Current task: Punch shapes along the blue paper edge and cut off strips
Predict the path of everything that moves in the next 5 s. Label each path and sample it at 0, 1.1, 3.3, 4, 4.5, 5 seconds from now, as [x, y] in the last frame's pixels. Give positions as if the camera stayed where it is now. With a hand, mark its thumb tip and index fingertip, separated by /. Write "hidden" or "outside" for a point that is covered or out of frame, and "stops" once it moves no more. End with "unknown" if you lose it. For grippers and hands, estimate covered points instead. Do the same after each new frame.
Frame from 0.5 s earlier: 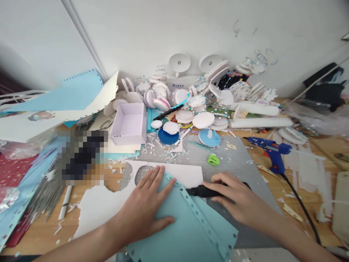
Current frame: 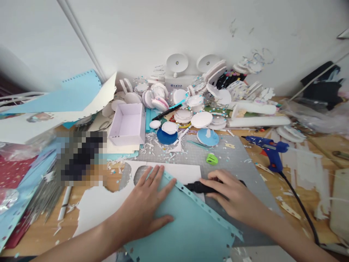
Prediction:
light blue paper sheet with punched edges: [183, 226] [178, 216] [192, 217] [188, 204] [183, 206] [182, 193]
long black knife: [212, 187] [193, 168] [262, 178] stops
small green craft punch: [212, 159] [212, 159] [212, 159] [212, 159] [210, 143] [191, 145]
left hand: [171, 217]/[177, 181] [171, 220]/[178, 186] [98, 212]/[107, 191] [157, 175]/[150, 188] [162, 176]/[157, 186] [168, 166]/[158, 178]
right hand: [210, 192]/[199, 182] [185, 172]/[177, 165] [213, 186]/[207, 181] [222, 162]/[218, 159] [209, 146]/[215, 141] [185, 150]/[178, 148]

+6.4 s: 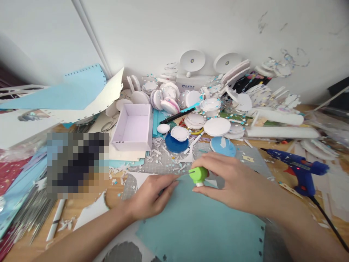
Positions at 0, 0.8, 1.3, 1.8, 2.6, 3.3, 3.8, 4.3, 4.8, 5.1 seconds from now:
light blue paper sheet with punched edges: [202, 222] [200, 223] [201, 224] [200, 226] [192, 233] [192, 228] [187, 229] [183, 226] stops
small green craft punch: [198, 175] [197, 173] [190, 176] [188, 175] [177, 178] [185, 176] [176, 182] [183, 170] stops
left hand: [176, 185]/[183, 186] [176, 184]/[173, 194] [176, 185]/[178, 192] [177, 186]/[175, 192] [184, 193]/[169, 188] [176, 189]/[176, 182] [181, 197]/[175, 185] [169, 179]/[169, 186] [169, 177]/[159, 188] [169, 177]/[159, 187]
right hand: [197, 185]/[196, 176] [195, 182]/[193, 171] [189, 189]/[187, 179] [186, 184]/[187, 179] [179, 185]/[176, 182] [184, 185]/[185, 180] [181, 188]/[177, 187] [182, 181]/[181, 173] [178, 181]/[180, 172] [179, 180]/[180, 172]

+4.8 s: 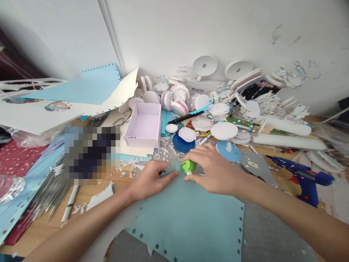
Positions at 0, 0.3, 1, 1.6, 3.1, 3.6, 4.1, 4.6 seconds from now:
light blue paper sheet with punched edges: [188, 217] [188, 216] [188, 216] [197, 212] [183, 211] [180, 211] [178, 207] [180, 215]
small green craft punch: [189, 167] [189, 166] [186, 170] [195, 165] [184, 170] [182, 169] [185, 168] [184, 172]
left hand: [177, 173]/[167, 183] [177, 172]/[167, 182] [185, 189]/[183, 166] [181, 189]/[178, 170] [177, 186]/[180, 162] [179, 177]/[179, 164] [171, 162]/[174, 164] [190, 180]/[175, 169]
right hand: [185, 177]/[188, 170] [186, 176]/[188, 169] [185, 178]/[189, 176] [193, 173]/[196, 169] [182, 177]/[185, 173] [180, 175]/[182, 173] [181, 176]/[187, 172] [184, 176]/[187, 174]

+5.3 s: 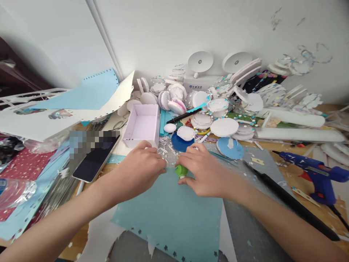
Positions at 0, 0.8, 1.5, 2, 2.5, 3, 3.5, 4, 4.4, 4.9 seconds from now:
light blue paper sheet with punched edges: [172, 210] [174, 212] [169, 208] [169, 213] [164, 207] [162, 207] [157, 203] [155, 204] [152, 202] [146, 202]
left hand: [163, 167]/[156, 175] [181, 176]/[172, 171] [158, 162]/[154, 175] [183, 177]/[175, 173] [165, 167]/[163, 173] [179, 181]/[170, 170] [161, 163]/[158, 171] [181, 183]/[172, 170] [176, 179]/[170, 169] [163, 167]/[161, 171]
right hand: [179, 182]/[181, 172] [181, 174]/[185, 173] [180, 179]/[183, 171] [183, 175]/[184, 174] [179, 175]/[182, 170] [180, 174]/[183, 172] [181, 174]/[184, 168] stops

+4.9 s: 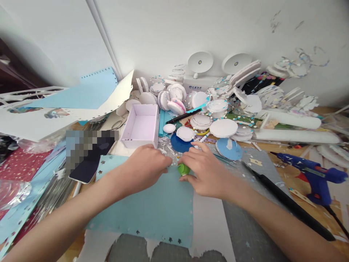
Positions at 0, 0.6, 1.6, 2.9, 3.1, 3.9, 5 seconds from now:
light blue paper sheet with punched edges: [145, 204] [144, 205] [142, 210] [142, 216] [137, 229] outside [190, 259]
small green craft punch: [184, 170] [182, 169] [186, 171] [189, 165] [194, 158] [195, 156] hidden
left hand: [163, 168]/[160, 172] [171, 171]/[166, 172] [167, 170]/[165, 174] [172, 175]/[170, 173] [167, 181]/[165, 186] outside/[11, 260] [169, 211]/[172, 204]
right hand: [182, 176]/[185, 172] [182, 176]/[184, 171] [185, 179]/[187, 173] [188, 175]/[188, 168] [189, 167]/[190, 163] [198, 154]/[186, 161] [220, 197]/[215, 182]

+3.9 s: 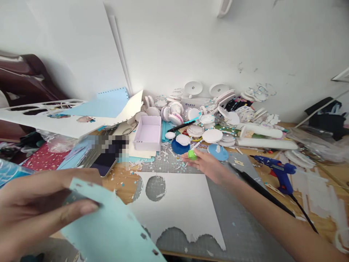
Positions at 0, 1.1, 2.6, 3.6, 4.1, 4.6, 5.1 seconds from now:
light blue paper sheet with punched edges: [109, 229] [190, 225] [191, 214] [187, 229] [186, 229] [182, 219] [180, 220]
small green craft punch: [191, 154] hidden [226, 174] stops
left hand: [93, 189]/[97, 187] [173, 192]/[175, 189] [176, 187]/[182, 183] [181, 196]/[190, 187] [172, 195]/[184, 182] [131, 152]/[128, 144] [127, 147]/[115, 140]
right hand: [194, 149]/[185, 157] [211, 183]/[207, 172] [203, 193]/[195, 187] [208, 204]/[193, 188] [225, 221]/[209, 203] [222, 216]/[211, 195] [219, 211]/[205, 193]

